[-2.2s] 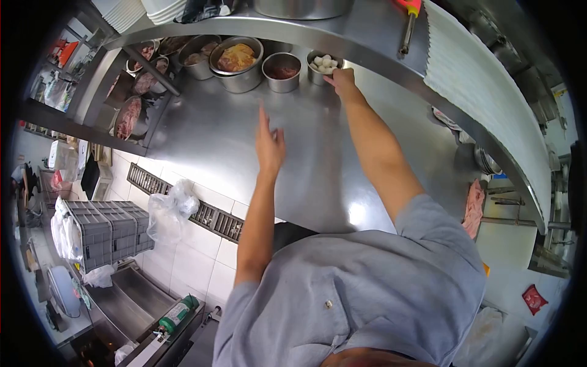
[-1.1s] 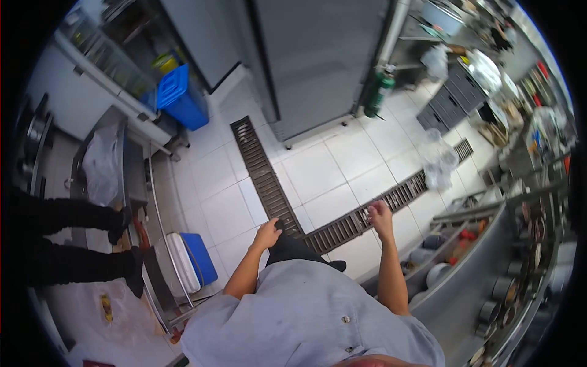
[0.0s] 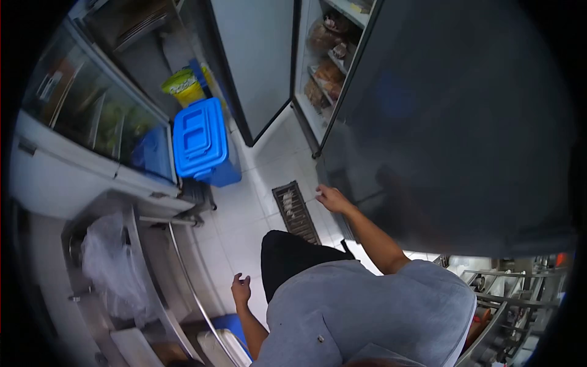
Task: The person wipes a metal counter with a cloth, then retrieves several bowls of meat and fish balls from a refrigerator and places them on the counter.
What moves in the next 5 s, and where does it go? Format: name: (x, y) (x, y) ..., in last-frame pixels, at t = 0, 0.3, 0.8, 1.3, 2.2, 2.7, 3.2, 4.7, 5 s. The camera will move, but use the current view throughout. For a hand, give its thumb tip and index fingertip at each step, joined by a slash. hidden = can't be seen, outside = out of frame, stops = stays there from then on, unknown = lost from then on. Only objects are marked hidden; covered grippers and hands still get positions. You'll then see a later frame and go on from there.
refrigerator door: (255, 62) (255, 62) (228, 26) (229, 2) hidden hidden outside stops
left hand: (249, 277)/(242, 274) (237, 202)/(232, 199) (233, 92)/(224, 87) (224, 98)/(220, 96) unknown
right hand: (317, 199)/(318, 192) (308, 159)/(310, 155) (302, 123)/(307, 122) (302, 111)/(306, 111) unknown

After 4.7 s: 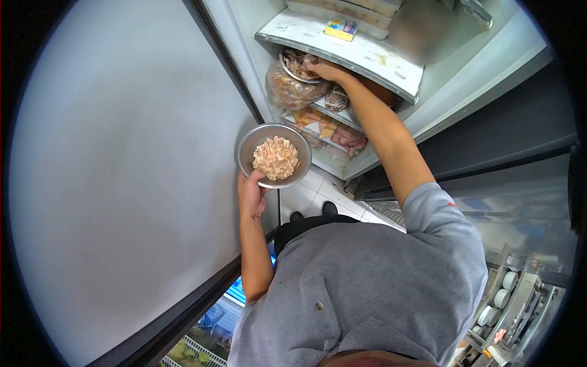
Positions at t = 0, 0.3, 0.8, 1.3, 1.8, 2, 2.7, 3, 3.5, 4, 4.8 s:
steel bowl of chopped meat: (274, 156) (277, 157) (285, 171) (283, 171) (278, 173) (278, 176) (281, 180) (284, 184) (279, 192) (269, 164) hidden
pale pink piece of meat: (310, 61) (313, 65) (289, 151) (284, 169) (288, 169) (288, 173) (291, 176) (292, 181) (287, 190) hidden hidden
left hand: (261, 172)/(260, 158) (263, 173)/(263, 159) (271, 185)/(271, 171) (268, 186)/(273, 171) (263, 190)/(271, 177) (262, 192)/(271, 179) (266, 193)/(268, 181) (268, 192)/(269, 184) (266, 198)/(265, 186) (266, 170)/(264, 159) (264, 172)/(261, 161)
right hand: (306, 65)/(303, 55) (312, 57)/(308, 58) (292, 161)/(281, 151) (288, 171)/(280, 156) (283, 147)/(280, 131) (281, 144)/(277, 127) (301, 178)/(299, 163) (311, 191)/(311, 180) unknown

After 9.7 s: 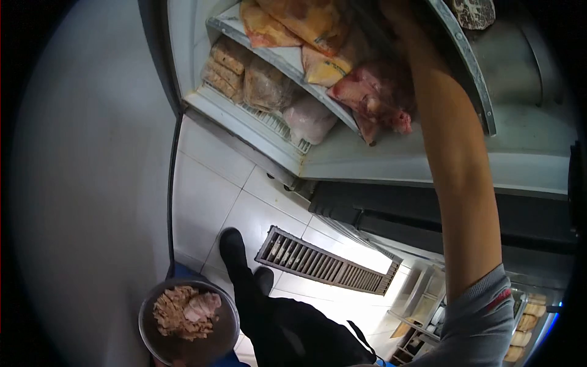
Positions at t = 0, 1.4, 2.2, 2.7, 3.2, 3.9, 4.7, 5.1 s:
steel bowl of chopped meat: (189, 321) (249, 350) (446, 313) (468, 277) (489, 250) (495, 239) (496, 251) (506, 244)
white basket of yellow rolls: hidden (403, 266) (461, 340) (456, 341) (483, 301) (488, 271) (492, 257) (493, 253)
pale pink piece of meat: (202, 307) (253, 333) (447, 317) (470, 283) (490, 255) (497, 243) hidden hidden
left hand: (183, 355)/(161, 334) outside/(205, 344) (453, 313)/(450, 304) (475, 276)/(472, 271) (494, 252)/(492, 248) (500, 237)/(498, 235) (500, 252)/(498, 251) (509, 245)/(507, 245)
right hand: outside (408, 301)/(420, 296) (447, 358)/(447, 360) (444, 351)/(445, 353) (475, 311)/(476, 313) (484, 278)/(485, 280) (488, 265)/(489, 267) (489, 261)/(490, 262)

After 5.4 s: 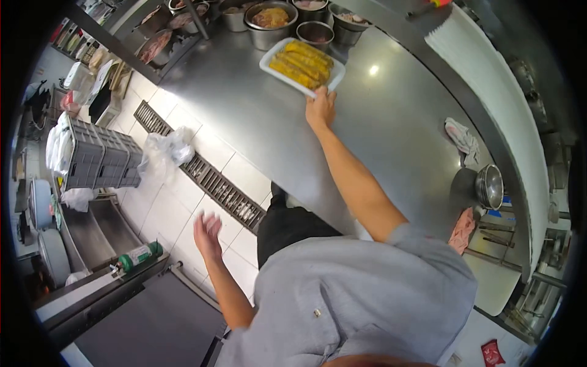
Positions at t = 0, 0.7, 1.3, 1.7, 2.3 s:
left hand: (200, 218)/(205, 212) (299, 310)/(301, 309) (327, 346)/(328, 343) outside/(304, 366) outside
right hand: (308, 96)/(317, 93) (256, 186)/(247, 175) (291, 309)/(282, 308) (266, 331)/(259, 329) outside

